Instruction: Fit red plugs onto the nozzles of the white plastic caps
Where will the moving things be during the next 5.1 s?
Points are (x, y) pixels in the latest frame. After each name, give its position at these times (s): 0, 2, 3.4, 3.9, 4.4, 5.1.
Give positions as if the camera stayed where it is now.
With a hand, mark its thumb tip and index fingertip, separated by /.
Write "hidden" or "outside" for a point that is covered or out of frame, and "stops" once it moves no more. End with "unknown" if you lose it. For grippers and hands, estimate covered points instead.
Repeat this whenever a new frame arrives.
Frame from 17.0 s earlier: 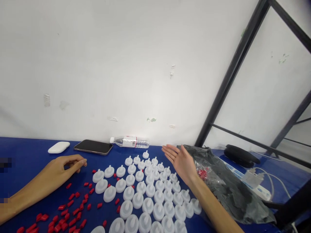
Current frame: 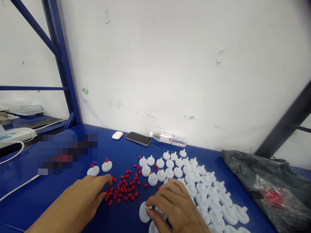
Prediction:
white plastic nozzle cap: (145, 212) (164, 196) (158, 185) (162, 184) (157, 195) (158, 203)
small red plug: hidden (153, 193) hidden (162, 199) (162, 212) (164, 220)
left hand: (101, 189)/(110, 188) (155, 190)/(156, 193) (148, 182)/(157, 181) (157, 195)/(157, 172) (158, 206)/(162, 186) (164, 215)/(162, 199)
right hand: (153, 205)/(149, 208) (149, 202)/(158, 192) (160, 191)/(153, 178) (161, 197)/(159, 170) (148, 220)/(149, 178) (151, 212)/(147, 189)

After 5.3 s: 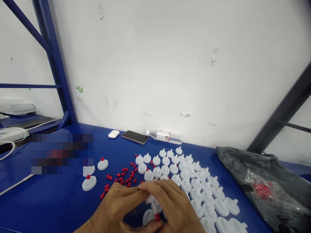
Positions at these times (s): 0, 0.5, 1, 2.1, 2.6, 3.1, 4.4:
white plastic nozzle cap: (152, 199) (151, 199) (156, 182) (113, 168) stops
white plastic nozzle cap: (149, 218) (149, 218) (149, 218) (146, 218) (152, 194) (157, 189) (153, 190)
small red plug: (157, 217) (158, 216) hidden (113, 162) stops
left hand: (157, 213)/(154, 197) (159, 214)/(153, 193) (145, 195)/(154, 190) (110, 163)/(113, 162) (102, 173)/(110, 174) (117, 179)/(120, 179) (144, 198)/(149, 202)
right hand: (144, 212)/(140, 187) (145, 217)/(142, 188) (143, 222)/(153, 168) (148, 218)/(149, 216) (156, 198)/(150, 188) (155, 197)/(151, 180) (149, 202)/(150, 177)

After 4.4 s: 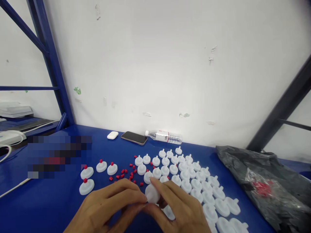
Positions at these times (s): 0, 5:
white plastic nozzle cap: (153, 193) (142, 220)
left hand: (143, 201)/(149, 205) (121, 196)/(128, 196)
right hand: (148, 205)/(149, 179) (156, 207)/(150, 200)

